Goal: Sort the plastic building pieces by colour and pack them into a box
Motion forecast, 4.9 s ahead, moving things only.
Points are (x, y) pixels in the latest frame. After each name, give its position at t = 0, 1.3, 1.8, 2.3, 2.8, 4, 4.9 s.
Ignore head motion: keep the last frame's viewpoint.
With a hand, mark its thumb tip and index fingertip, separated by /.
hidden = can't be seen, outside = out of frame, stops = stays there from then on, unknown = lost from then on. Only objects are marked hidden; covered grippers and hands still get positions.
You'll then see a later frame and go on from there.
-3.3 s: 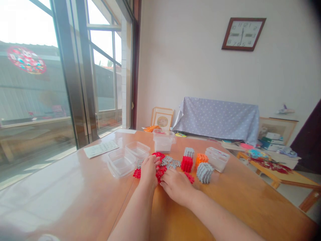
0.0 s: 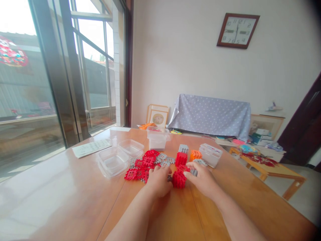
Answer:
left hand: (169, 183)/(171, 176) (170, 179)/(174, 174) (170, 180)/(174, 174) (174, 182)/(177, 175) (176, 175)/(175, 170) (181, 175)/(180, 179) (179, 188)/(178, 166)
right hand: (186, 173)/(186, 166) (188, 180)/(184, 169) (192, 180)/(185, 169) (191, 181)/(190, 183) (193, 184)/(193, 188) (192, 181)/(190, 184) (186, 184)/(185, 162)

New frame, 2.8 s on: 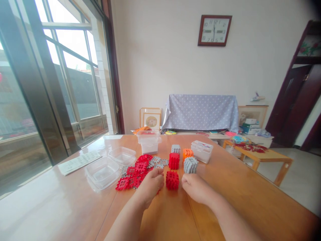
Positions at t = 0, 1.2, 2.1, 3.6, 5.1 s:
left hand: (167, 179)/(166, 173) (170, 178)/(171, 182) (171, 191)/(169, 168) (169, 189)/(169, 176) unknown
right hand: (186, 184)/(186, 188) (184, 181)/(183, 184) (178, 185)/(175, 164) (177, 188)/(173, 167) (181, 182)/(177, 173)

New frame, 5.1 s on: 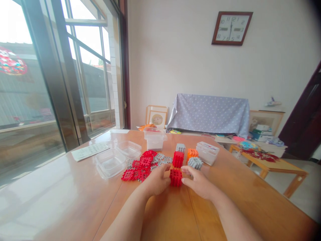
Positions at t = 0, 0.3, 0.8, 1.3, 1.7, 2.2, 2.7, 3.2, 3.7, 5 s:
right hand: (184, 180)/(181, 170) (187, 180)/(188, 183) (185, 180)/(186, 184) (186, 182)/(186, 186) (186, 178)/(187, 183) (185, 176)/(188, 182) (184, 178)/(185, 180) (186, 175)/(187, 182) (186, 174)/(188, 181) (186, 167)/(187, 173)

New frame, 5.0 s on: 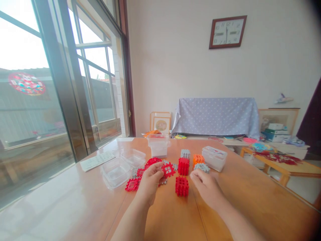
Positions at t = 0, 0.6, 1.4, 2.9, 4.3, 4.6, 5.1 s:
red plastic lattice piece: (168, 170) (178, 176) (182, 178) (182, 180) hidden hidden hidden
grey plastic lattice piece: hidden hidden hidden (161, 179) (179, 172) (184, 181) (180, 171)
left hand: (164, 172)/(163, 164) (175, 176)/(169, 175) (174, 177)/(170, 175) (159, 184)/(162, 176) (179, 177)/(174, 172) (178, 176)/(178, 177) (175, 174)/(171, 174)
right hand: (192, 175)/(193, 181) (182, 184)/(183, 172) (188, 186)/(186, 176) (190, 178)/(188, 178) (186, 179)/(186, 173) (189, 177)/(185, 172) (188, 179)/(189, 179)

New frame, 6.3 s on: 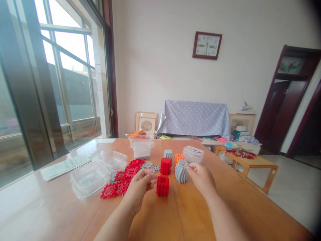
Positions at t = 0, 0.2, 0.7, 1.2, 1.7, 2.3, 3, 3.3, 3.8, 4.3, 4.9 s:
grey plastic lattice piece: hidden hidden hidden hidden hidden hidden (150, 174) (151, 179) (147, 176) (158, 176) (160, 170)
left hand: (156, 173)/(152, 175) (156, 173)/(152, 176) (156, 173)/(152, 175) (156, 173)/(152, 175) (157, 174)/(153, 176) (155, 173)/(152, 176) (149, 183)/(153, 175) (150, 186)/(152, 182) (145, 174)/(146, 177) (152, 170)/(153, 171) (156, 173)/(152, 169)

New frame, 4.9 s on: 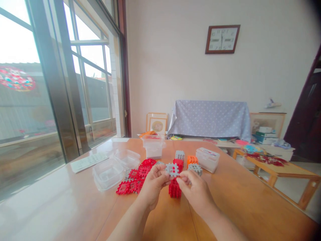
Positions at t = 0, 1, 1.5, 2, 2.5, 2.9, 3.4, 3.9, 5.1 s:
grey plastic lattice piece: (173, 170) (197, 167) stops
red plastic lattice piece: hidden hidden hidden hidden hidden hidden hidden (151, 179) (168, 177)
left hand: (169, 173)/(165, 168) (165, 169)/(162, 165) (166, 169)/(163, 167) (163, 169)/(160, 168) (164, 171)/(161, 170) (164, 172)/(162, 171) (171, 187)/(169, 181) (149, 177)/(150, 174) (166, 173)/(165, 168)
right hand: (181, 180)/(181, 179) (203, 168)/(204, 168) (202, 170)/(202, 170) (207, 168)/(204, 170) (196, 172)/(192, 174) (194, 174)/(191, 178) (186, 194)/(190, 199) (184, 194)/(188, 198) (188, 175)/(186, 178)

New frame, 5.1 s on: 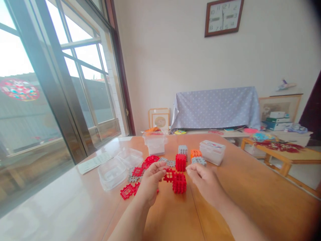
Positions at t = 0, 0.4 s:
red plastic lattice piece: (169, 175) (178, 174)
right hand: (190, 171)/(188, 174) (184, 176)/(181, 173)

